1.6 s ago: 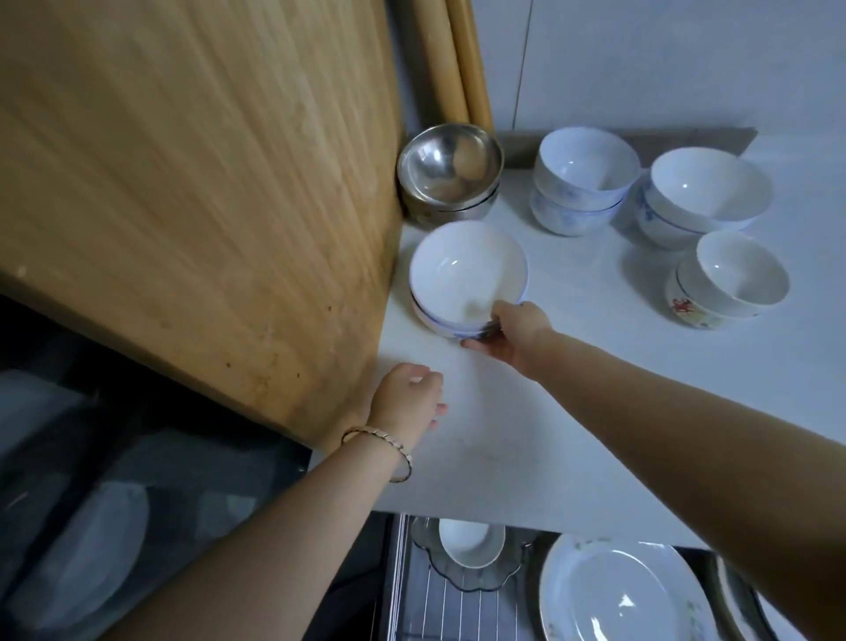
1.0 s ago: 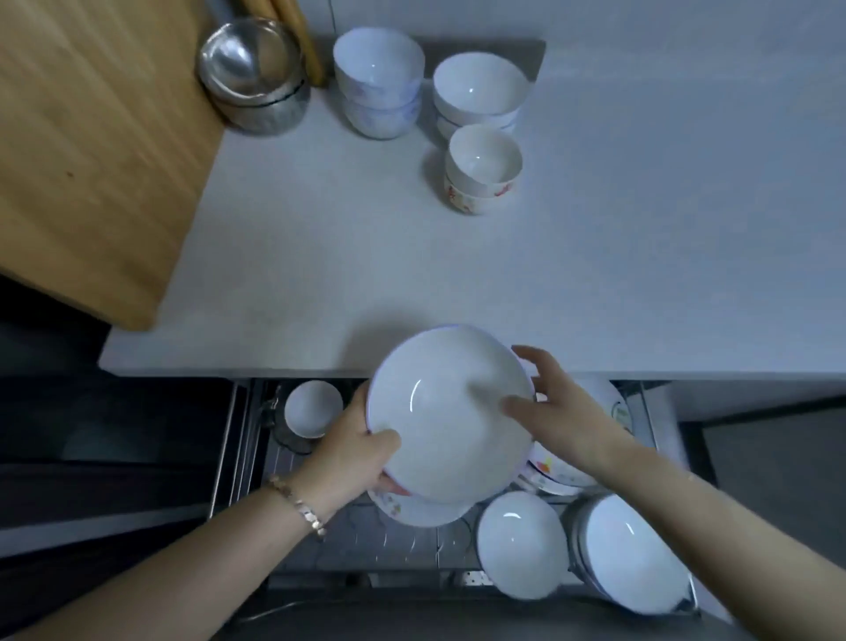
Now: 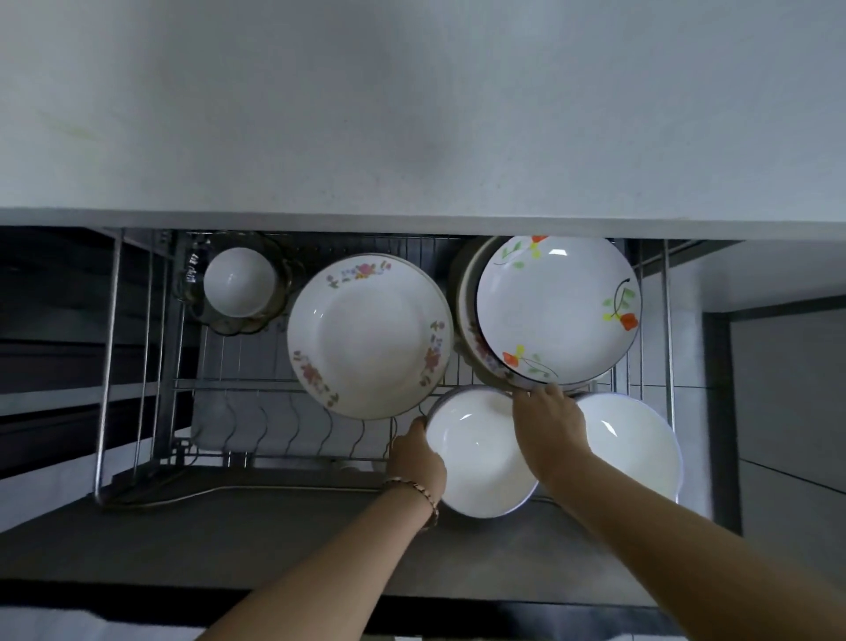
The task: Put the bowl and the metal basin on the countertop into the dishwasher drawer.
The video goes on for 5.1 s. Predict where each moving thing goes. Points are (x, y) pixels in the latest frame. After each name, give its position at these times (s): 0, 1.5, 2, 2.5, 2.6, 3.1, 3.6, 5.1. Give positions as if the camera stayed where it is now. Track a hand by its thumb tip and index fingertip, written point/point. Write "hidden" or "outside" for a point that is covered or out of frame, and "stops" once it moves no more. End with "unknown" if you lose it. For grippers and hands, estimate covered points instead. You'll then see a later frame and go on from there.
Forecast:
stack of white blue-rimmed bowls: (481, 452) (453, 440) stops
stack of small red-flowered bowls: hidden outside (292, 334) (348, 472) (356, 471) (361, 462) (358, 460) (377, 449)
white plate with pink flowers: (370, 336) (370, 336) (370, 336) (370, 336) (370, 336) (372, 328) (377, 327) (381, 318)
left hand: (421, 446)/(429, 421) (232, 2)/outside (226, 356)/(237, 267) (314, 472)/(328, 424) (322, 475)/(336, 426) (336, 373)/(335, 382) (347, 376)/(341, 368) (343, 366)/(324, 345)
right hand: (528, 406)/(521, 387) outside (321, 355)/(327, 311) (366, 458)/(374, 427) (376, 460)/(381, 429) (390, 444)/(393, 426) (389, 445)/(391, 421) (423, 342)/(458, 340)

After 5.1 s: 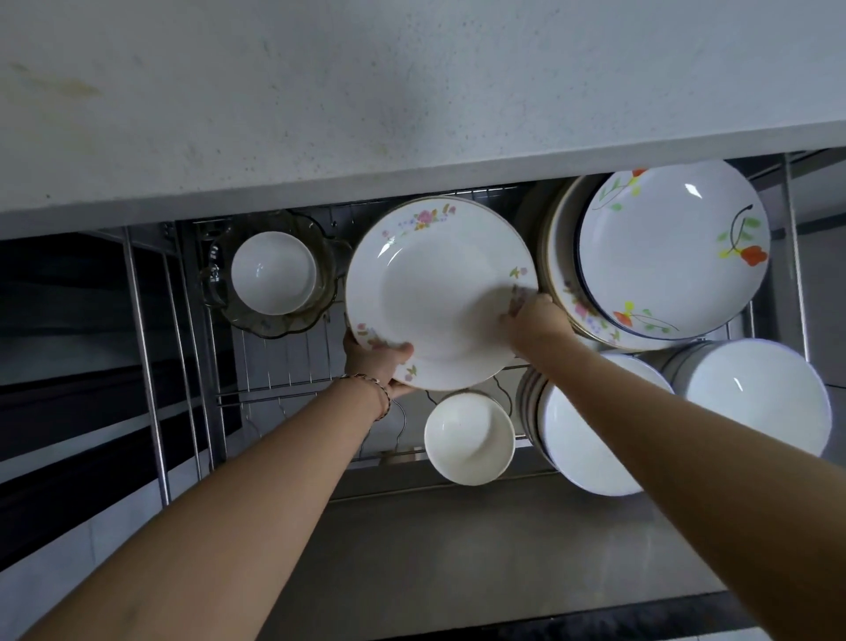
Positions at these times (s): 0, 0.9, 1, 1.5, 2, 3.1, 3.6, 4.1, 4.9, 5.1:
stack of white blue-rimmed bowls: outside outside outside outside outside outside (677, 447) (635, 441) (641, 431) (641, 431)
white plate with pink flowers: (442, 292) (444, 298) stops
left hand: (414, 353)/(381, 332) (434, 435)/(432, 427) (435, 434)/(431, 425) (437, 412)/(449, 441) outside outside (606, 479)/(599, 377) (585, 456)/(573, 377) (384, 250)/(410, 233) outside
right hand: (507, 313)/(540, 305) (525, 334)/(543, 317) (525, 336)/(536, 316) (535, 333)/(528, 313) outside outside (776, 437)/(734, 424) (706, 430)/(686, 403) (581, 230)/(576, 279) outside

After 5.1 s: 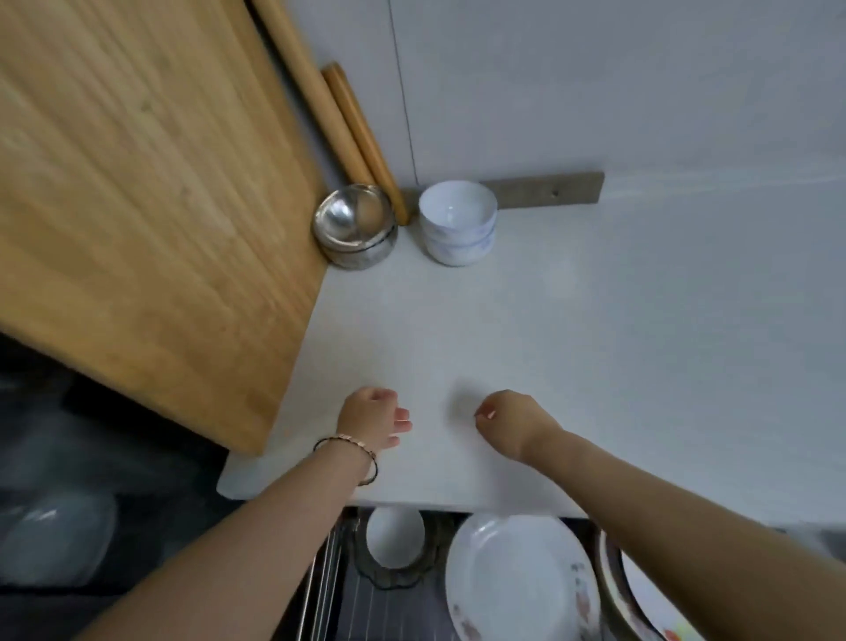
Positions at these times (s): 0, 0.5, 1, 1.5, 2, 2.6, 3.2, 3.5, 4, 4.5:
stack of stainless steel basins: (354, 225) (355, 222) (377, 252) (492, 468) outside outside outside stops
stack of pale blue patterned bowls: (457, 222) (457, 222) (457, 222) (457, 222) (457, 222) (457, 222) (457, 222) (457, 222) (457, 222) (464, 240)
left hand: (392, 396)/(401, 397) (347, 237)/(354, 259) (365, 278)/(363, 281) (443, 515)/(453, 482) outside outside (395, 616)/(404, 603) (408, 465)/(419, 460) (387, 308)/(396, 306) (396, 317)/(402, 314)
right hand: (482, 416)/(478, 422) (439, 298)/(442, 302) (453, 305)/(461, 314) (549, 439)/(536, 445) outside outside (495, 629)/(500, 613) (520, 482)/(529, 501) (459, 226)/(473, 249) (473, 259)/(479, 262)

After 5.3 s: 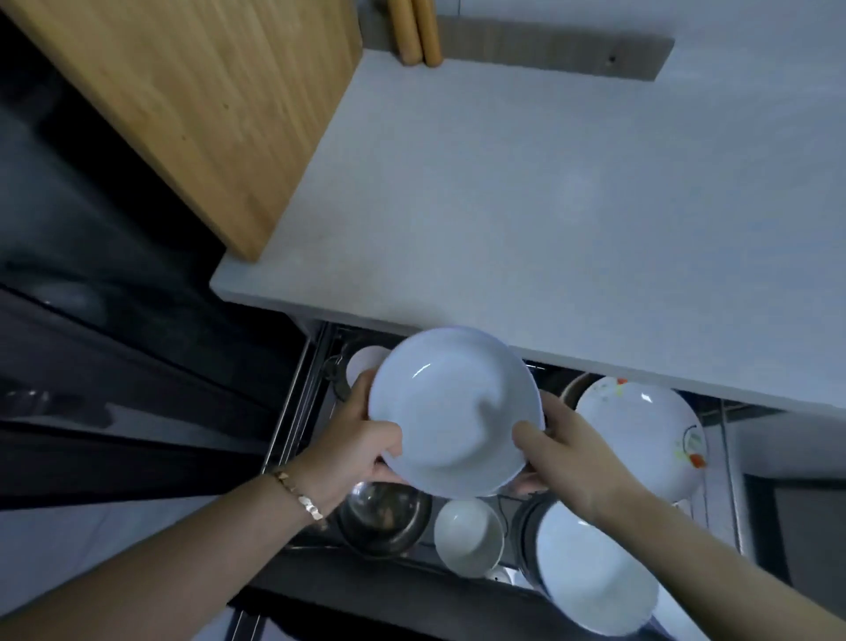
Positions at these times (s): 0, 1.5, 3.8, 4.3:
stack of pale blue patterned bowls: (456, 411) (390, 520) (394, 377) (394, 377)
dishwasher drawer with wire rack: (502, 489) (502, 489) (503, 434) (510, 396)
left hand: (397, 447)/(413, 375) (343, 496)/(351, 459) (487, 494)/(482, 506) (511, 416)/(519, 405)
right hand: (494, 423)/(492, 398) (420, 520)/(430, 478) (650, 535)/(641, 535) (644, 443)/(635, 437)

